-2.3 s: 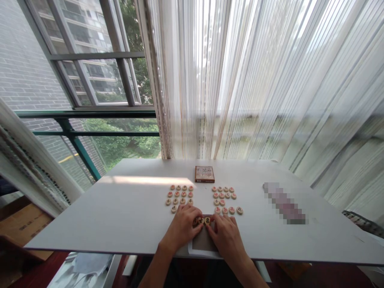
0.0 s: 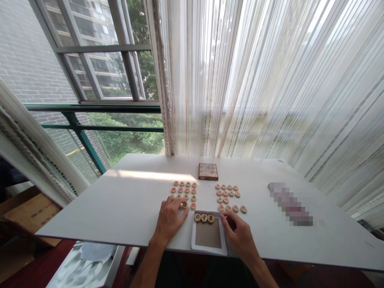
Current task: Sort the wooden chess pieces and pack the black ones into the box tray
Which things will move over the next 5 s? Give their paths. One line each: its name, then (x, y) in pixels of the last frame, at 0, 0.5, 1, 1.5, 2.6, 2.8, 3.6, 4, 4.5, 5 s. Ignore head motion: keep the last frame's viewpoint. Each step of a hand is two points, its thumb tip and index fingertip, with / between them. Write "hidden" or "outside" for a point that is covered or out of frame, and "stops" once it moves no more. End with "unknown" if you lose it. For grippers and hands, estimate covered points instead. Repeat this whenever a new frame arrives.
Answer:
round wooden chess piece with black character: (185, 206) (186, 205) (197, 211) (185, 206) stops
round wooden chess piece with black cross-like character: (231, 194) (231, 194) (231, 194) (231, 194) (231, 194) (232, 193) (247, 203) (249, 206) (233, 213) (210, 216)
left hand: (186, 208)/(187, 204) (186, 207)/(186, 204) (197, 215)/(198, 208) (185, 208)/(184, 203) (190, 215)/(191, 216) (189, 216)/(191, 218) (190, 217)/(192, 219) (190, 217)/(192, 219) (192, 213)/(193, 213) (207, 215)/(206, 214)
right hand: (222, 216)/(221, 219) (223, 215)/(221, 219) (220, 215)/(218, 215) (220, 214)/(218, 215) (235, 195)/(229, 191) (234, 196)/(228, 194) (250, 205)/(245, 204) (249, 208)/(245, 202) (235, 217)/(231, 208) (209, 222)/(206, 214)

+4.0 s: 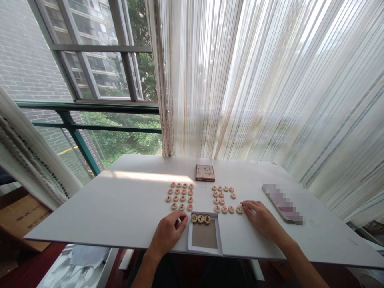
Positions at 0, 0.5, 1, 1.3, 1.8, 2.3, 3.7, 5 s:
round wooden chess piece with black cross-like character: (244, 206) (229, 214) (207, 217) (206, 216) (192, 208) stops
left hand: (187, 218)/(188, 220) (189, 214)/(190, 214) (203, 215)/(203, 214) (206, 217)/(204, 214) (192, 207)/(190, 205) (195, 213)/(192, 204) (197, 209)/(197, 206) (196, 209)/(195, 205)
right hand: (244, 208)/(240, 203) (231, 217)/(227, 209) (206, 222)/(203, 214) (207, 221)/(204, 214) (216, 213)/(213, 211) stops

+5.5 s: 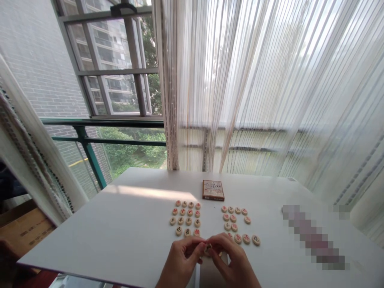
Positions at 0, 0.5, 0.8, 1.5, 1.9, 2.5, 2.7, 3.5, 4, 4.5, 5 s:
round wooden chess piece with black cross-like character: (207, 247) (202, 251) (202, 262) (202, 258) stops
left hand: (205, 244)/(208, 244) (196, 256)/(200, 257) (195, 258)/(200, 259) (195, 257)/(200, 258) (195, 257)/(200, 257) (196, 256)/(199, 258) (196, 256)/(199, 258) (195, 257)/(199, 258) (200, 265)/(200, 256) (200, 264)/(199, 259) (199, 262)/(200, 259)
right hand: (209, 248)/(207, 247) (206, 254)/(206, 258) (205, 256)/(206, 262) (204, 263)/(203, 263) (205, 266)/(201, 262) (204, 267)/(200, 260) (204, 267)/(201, 259) (205, 264)/(204, 263) (217, 264)/(209, 260) (221, 254)/(213, 252) (216, 250)/(212, 250)

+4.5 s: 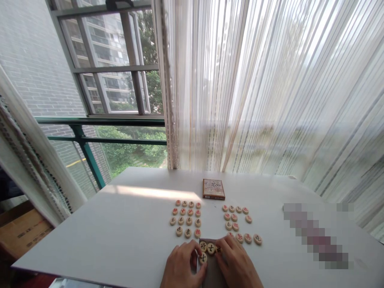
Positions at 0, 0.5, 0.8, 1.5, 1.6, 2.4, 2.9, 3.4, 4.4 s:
left hand: (201, 263)/(200, 259) (200, 262)/(201, 258) (202, 261)/(201, 258) (197, 245)/(198, 250) (203, 254)/(206, 257) (204, 259)/(208, 262) (201, 255)/(202, 260) stops
right hand: (222, 253)/(214, 251) (218, 249)/(214, 250) (218, 248)/(215, 248) (233, 248)/(231, 255) (231, 253)/(226, 253) (228, 256)/(222, 259) (232, 253)/(225, 257) (231, 253)/(227, 260) (232, 253)/(229, 261)

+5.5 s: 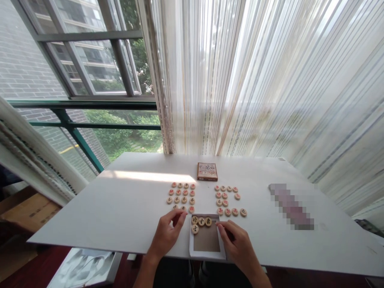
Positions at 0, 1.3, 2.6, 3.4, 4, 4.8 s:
round wooden chess piece with black character: (223, 189) (224, 187) (221, 216) (222, 222) stops
left hand: (186, 214)/(187, 216) (227, 188)/(226, 185) (199, 225)/(201, 219) (206, 251)/(206, 232) (204, 246)/(209, 234) (207, 255)/(207, 228)
right hand: (220, 227)/(215, 227) (235, 215)/(232, 216) (222, 218)/(220, 213) (222, 226)/(220, 217) stops

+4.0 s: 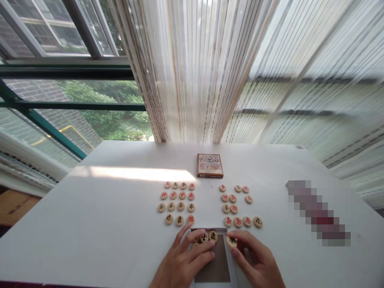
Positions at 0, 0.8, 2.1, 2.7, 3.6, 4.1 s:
round wooden chess piece with black character: (232, 240) (233, 237) (204, 262) (214, 251) (213, 246) (208, 255)
left hand: (208, 277)/(214, 256) outside/(212, 253) (202, 267)/(204, 253) (194, 258)/(197, 248) (192, 258)/(198, 252) (192, 257)/(197, 252)
right hand: (232, 247)/(229, 237) (234, 246)/(231, 233) (211, 271)/(202, 258) (220, 259)/(213, 252) (218, 254)/(208, 251) (214, 259)/(206, 265)

